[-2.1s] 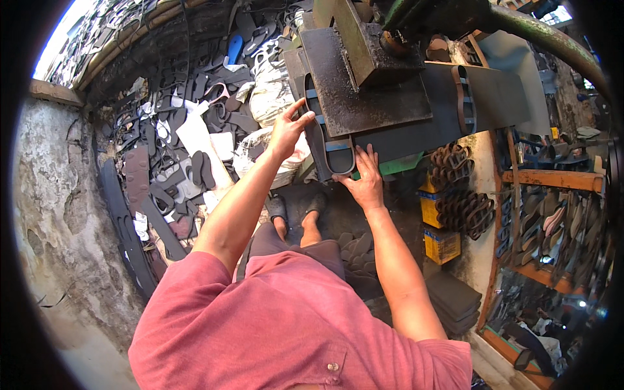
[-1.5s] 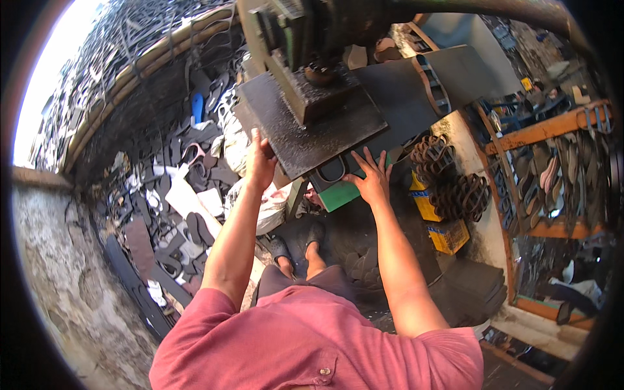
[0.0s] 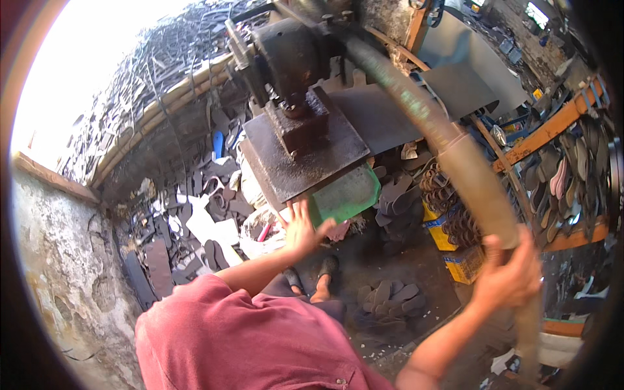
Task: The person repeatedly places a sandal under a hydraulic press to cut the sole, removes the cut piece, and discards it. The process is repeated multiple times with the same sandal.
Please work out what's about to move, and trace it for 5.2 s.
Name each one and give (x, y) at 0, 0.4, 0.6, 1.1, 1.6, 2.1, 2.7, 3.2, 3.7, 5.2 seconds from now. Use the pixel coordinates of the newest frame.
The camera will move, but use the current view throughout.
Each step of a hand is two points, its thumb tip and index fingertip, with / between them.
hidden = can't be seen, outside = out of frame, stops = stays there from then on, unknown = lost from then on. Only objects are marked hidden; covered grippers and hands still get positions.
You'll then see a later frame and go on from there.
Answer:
sole-shaped metal cutting die with blue crossbars: hidden hidden (261, 184) (221, 212) (298, 258) (286, 247) (422, 131) (396, 114) stops
sole-shaped metal cutting die with blue crossbars: (413, 109) (413, 109) (413, 109) (413, 109) (413, 109) (413, 109) (413, 109) (383, 124) (263, 206) (321, 195)
long black rubber sheet: (385, 117) (374, 112) (364, 133) (370, 177) (370, 177) (370, 177) (380, 149) (368, 164) (366, 142) (377, 128)
long curved metal press lever: (434, 127) (424, 97) (413, 73) (377, 8) stops
black cut rubber sole: hidden hidden (273, 194) (228, 209) (329, 232) (389, 238) hidden hidden hidden hidden
left hand: (339, 223)/(315, 201) (333, 178)/(311, 181) (301, 214)/(267, 206) (257, 209)/(225, 197) (330, 265)/(307, 226) (297, 259)/(272, 218) (282, 210)/(261, 206) (271, 221)/(258, 223) (274, 213)/(278, 211) (256, 201)/(264, 199)

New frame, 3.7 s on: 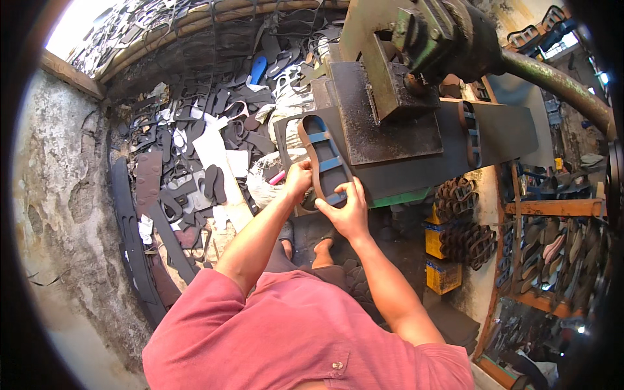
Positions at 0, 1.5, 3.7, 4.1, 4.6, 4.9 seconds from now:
sole-shaped metal cutting die with blue crossbars: (325, 161) (378, 169) (295, 143) (381, 202) (355, 264) (356, 213)
long black rubber sheet: (450, 146) (462, 139) (449, 144) stops
black cut rubber sole: hidden hidden hidden (387, 192) (355, 268) (371, 302)
left hand: (318, 168)/(321, 167) (309, 150)/(312, 150) (304, 138)/(282, 129) (376, 218)/(374, 173) (333, 270)/(366, 243) (348, 227)/(366, 194)
right hand: (321, 204)/(342, 189) (386, 185)/(400, 168) (563, 177)/(582, 163) (383, 189)/(394, 183) (373, 275)/(368, 272) (352, 311)/(347, 314)

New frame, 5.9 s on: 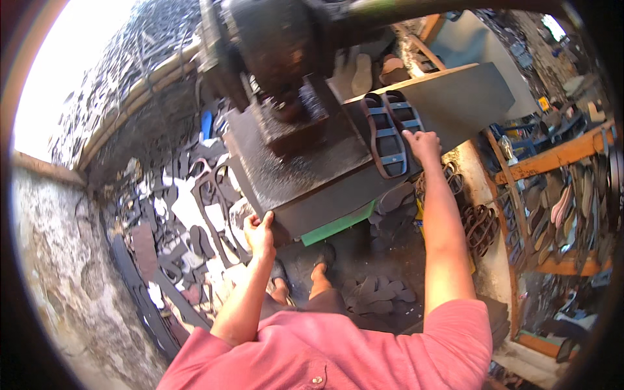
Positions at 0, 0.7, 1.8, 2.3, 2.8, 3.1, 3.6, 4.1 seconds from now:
sole-shaped metal cutting die with blue crossbars: (406, 119) (265, 197) (311, 204) hidden hidden hidden hidden (238, 197)
long black rubber sheet: (361, 175) (352, 194) (367, 167) (385, 120) (378, 123) (373, 125) (377, 133) (374, 174)
long curved metal press lever: (419, 8) (419, 8) (419, 8) (419, 8) (469, 59) (396, 140) (439, 72) outside
left hand: (271, 213)/(257, 214) (251, 205)/(255, 199) (254, 178)/(251, 168) (213, 120)/(206, 93) (580, 191)/(570, 167) (384, 251)/(399, 231) (267, 220)/(263, 217) (248, 195)/(234, 185)
right hand: (404, 133)/(414, 140) (265, 233)/(276, 223) (320, 219)/(336, 191) (349, 180)/(364, 169) (542, 205)/(564, 210) (400, 234)/(428, 228) unknown

